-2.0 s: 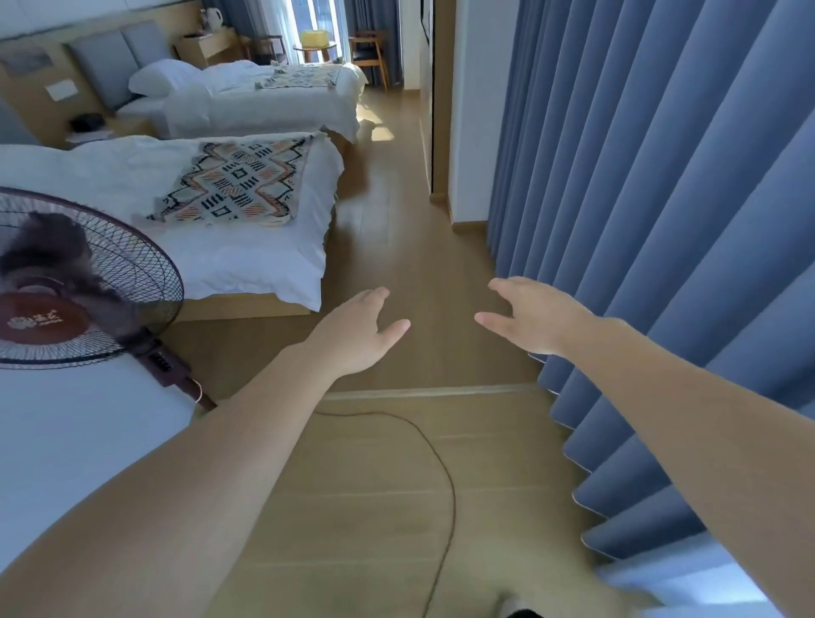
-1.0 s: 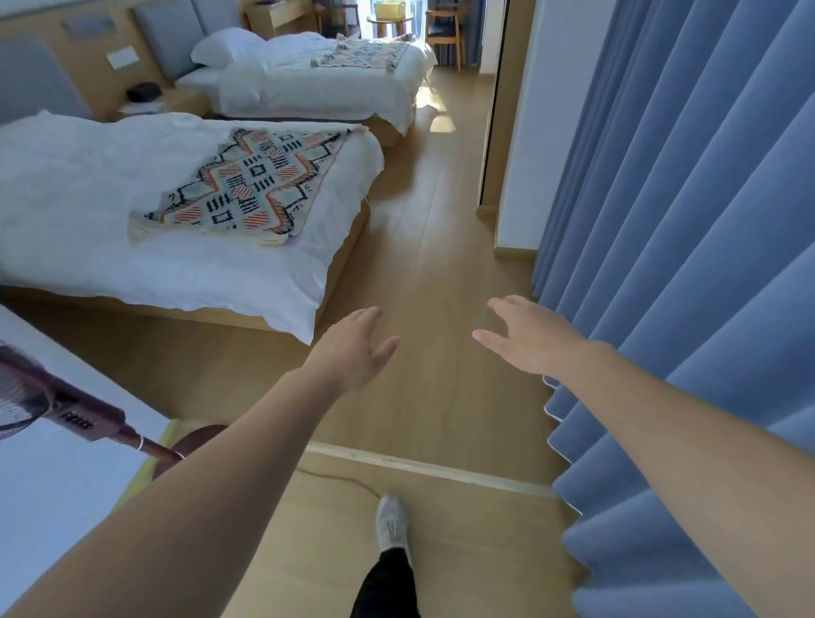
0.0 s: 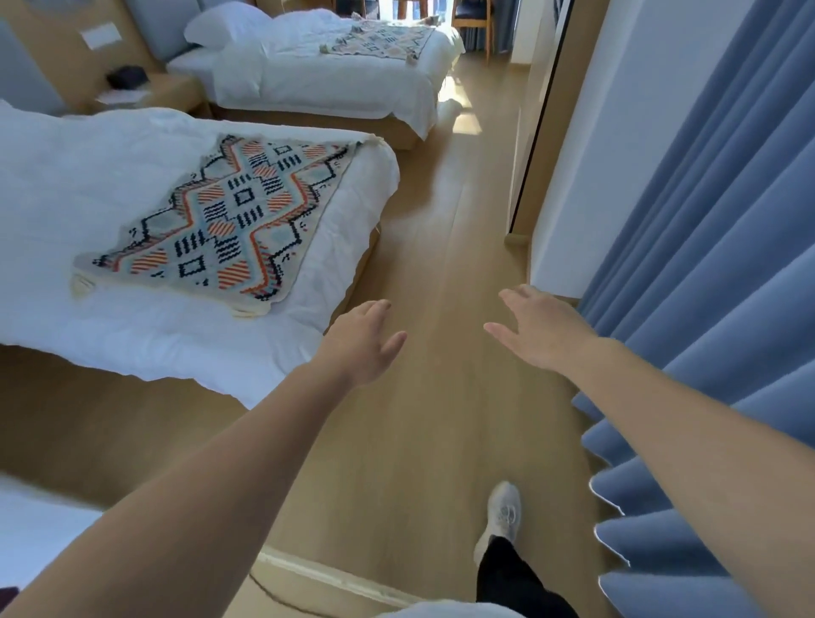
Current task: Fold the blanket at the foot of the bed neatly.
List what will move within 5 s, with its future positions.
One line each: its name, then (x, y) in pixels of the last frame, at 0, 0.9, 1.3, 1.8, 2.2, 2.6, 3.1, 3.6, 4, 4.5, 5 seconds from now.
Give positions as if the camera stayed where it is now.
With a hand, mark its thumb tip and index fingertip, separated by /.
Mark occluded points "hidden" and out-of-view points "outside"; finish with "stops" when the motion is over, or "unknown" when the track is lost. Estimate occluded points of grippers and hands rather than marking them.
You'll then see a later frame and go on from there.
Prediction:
left hand: (406, 328)/(387, 293) (423, 174)/(402, 160) (389, 127)/(373, 115) (372, 108)/(353, 102) (371, 96)/(352, 93) (333, 90)/(312, 90) (281, 99)/(264, 102) (265, 130)/(249, 135) (261, 162)/(246, 165) (249, 167)/(233, 169) (250, 173)/(234, 174)
right hand: (485, 318)/(502, 296) (469, 161)/(472, 153) (425, 113)/(432, 113) (398, 96)/(396, 92) (396, 77)/(393, 78) (355, 74)/(348, 73) (308, 79)/(304, 78) (286, 117)/(277, 119) (276, 155)/(265, 153) (233, 150)/(223, 146) (223, 148)/(217, 146)

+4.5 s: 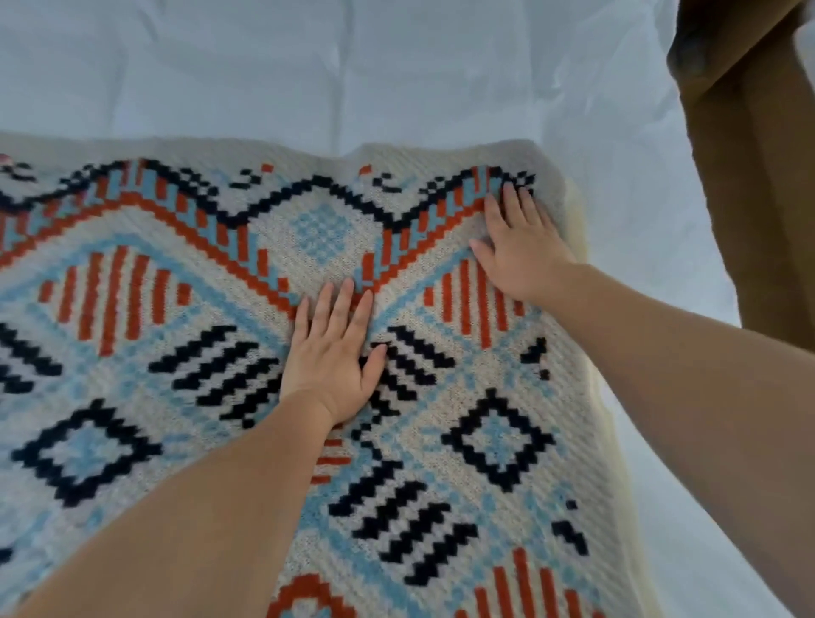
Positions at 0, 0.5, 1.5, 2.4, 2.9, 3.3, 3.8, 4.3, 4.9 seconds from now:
patterned knit blanket with tassels: (229, 408) (235, 375) (104, 501) outside outside outside outside outside outside
left hand: (382, 338)/(362, 284) (380, 339)/(362, 288) (293, 391)/(328, 363) outside outside outside outside outside outside
right hand: (471, 235)/(490, 189) (478, 195)/(485, 168) (645, 409)/(611, 412) outside outside outside outside outside outside

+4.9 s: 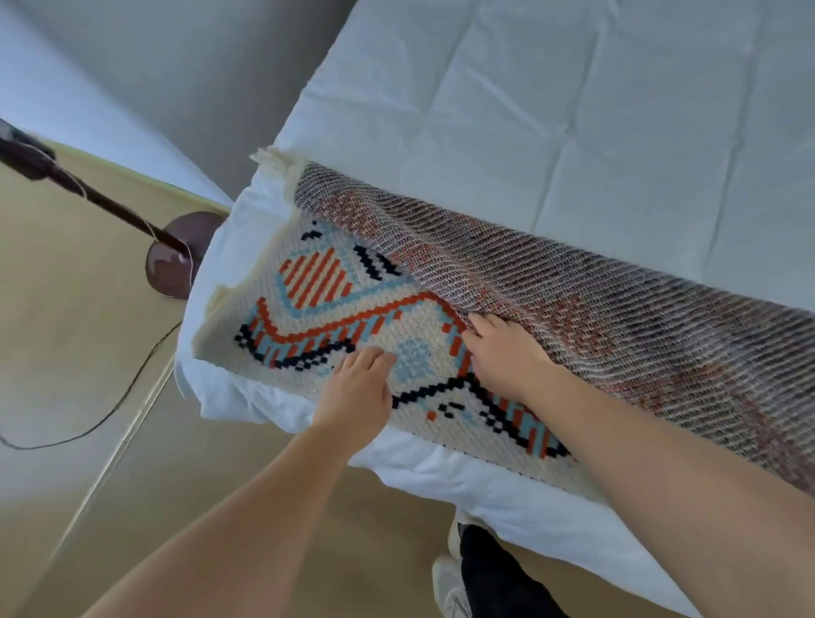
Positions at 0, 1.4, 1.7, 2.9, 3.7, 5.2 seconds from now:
patterned knit blanket with tassels: (535, 325) (510, 329) (514, 333) (489, 321) (488, 319) (522, 356)
left hand: (383, 375)/(394, 346) (401, 298)/(400, 302) (379, 299)/(394, 297) (316, 297)/(322, 282) (274, 325)/(279, 311) (357, 391)/(382, 358)
right hand: (479, 351)/(463, 326) (441, 332)/(446, 332) (444, 337)/(450, 327) (416, 339)/(413, 335) (417, 352)/(410, 324) (491, 426)/(497, 382)

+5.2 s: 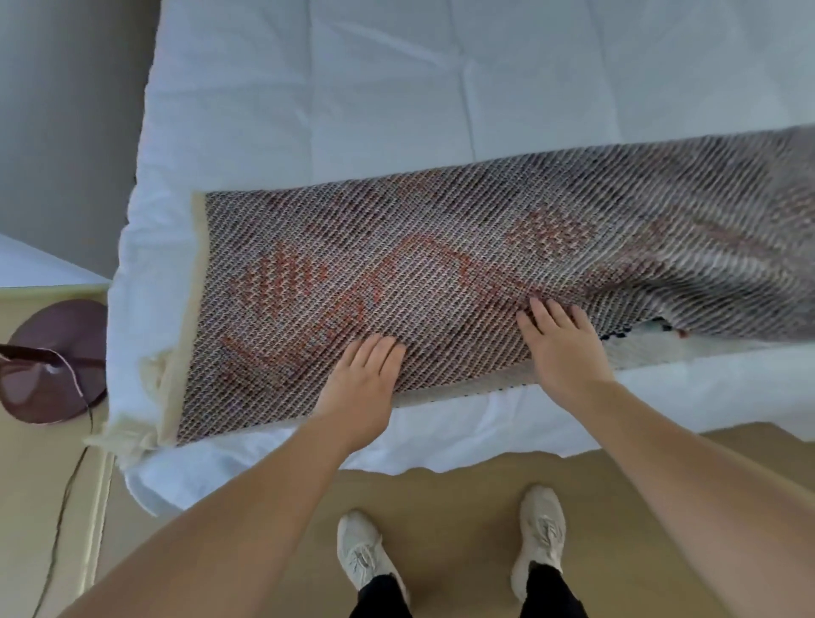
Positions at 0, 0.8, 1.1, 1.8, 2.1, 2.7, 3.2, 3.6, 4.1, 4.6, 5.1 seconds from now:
patterned knit blanket with tassels: (509, 280) (516, 273) (516, 273) (516, 273) (516, 273) (550, 287) (581, 278) (638, 248) (671, 259) (640, 295) (510, 249)
left hand: (386, 380)/(395, 333) (575, 370)/(567, 325) (613, 298)/(586, 257) (785, 288)/(765, 244) outside outside outside outside outside outside (533, 479)/(484, 325)
right hand: (534, 344)/(517, 302) (656, 357)/(645, 339) (647, 291)/(648, 252) outside outside outside outside outside outside outside outside

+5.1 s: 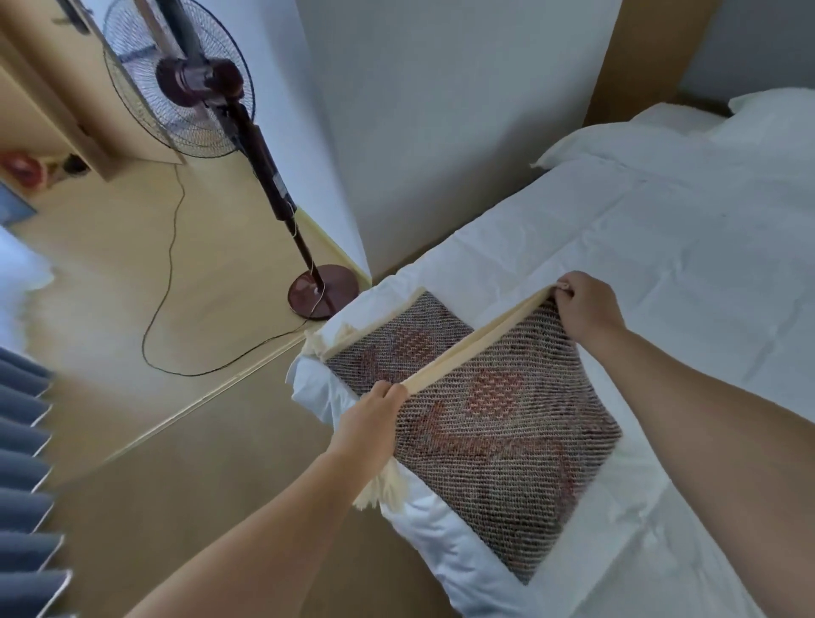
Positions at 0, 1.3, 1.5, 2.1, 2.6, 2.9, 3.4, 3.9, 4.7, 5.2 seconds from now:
patterned knit blanket with tassels: (478, 414) (421, 382) (421, 385) (441, 391) (441, 391) (441, 391) (441, 391) (445, 390) (402, 363) (398, 354)
left hand: (374, 420)/(404, 391) (332, 357)/(349, 344) (337, 352)/(351, 339) (436, 376)/(441, 352) (489, 446)/(498, 420) (481, 439)/(490, 412) (482, 468)/(495, 440) (516, 517)/(535, 487) (388, 378)/(403, 360) (354, 346)/(372, 332)
right hand: (561, 286)/(558, 292) (421, 284)/(427, 290) (413, 294)/(425, 285) (484, 362)/(510, 350) (527, 427)/(560, 418) (479, 488)/(513, 481) (511, 467)/(538, 457) (550, 407)/(559, 386) (445, 314)/(442, 311) (414, 297)/(421, 294)

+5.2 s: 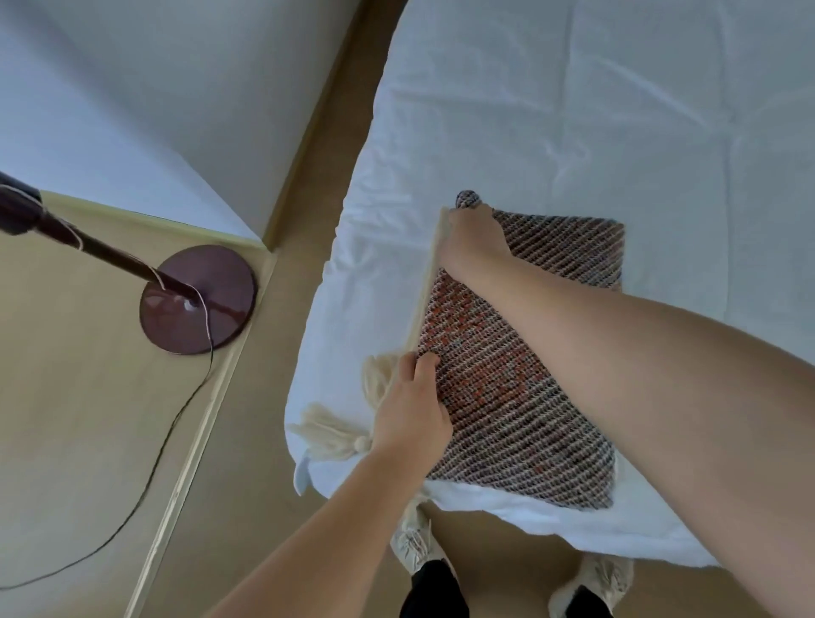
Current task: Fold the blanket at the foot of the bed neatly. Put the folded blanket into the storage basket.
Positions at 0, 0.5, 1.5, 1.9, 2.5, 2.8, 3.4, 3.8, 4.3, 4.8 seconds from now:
patterned knit blanket with tassels: (516, 357) (516, 351) (514, 355) outside hidden hidden hidden hidden hidden hidden
left hand: (431, 397)/(435, 347) (453, 332)/(431, 292) (476, 298)/(451, 292) (786, 274)/(717, 246) unknown
right hand: (459, 237)/(456, 223) (497, 247)/(526, 212) (571, 329)/(582, 325) outside unknown

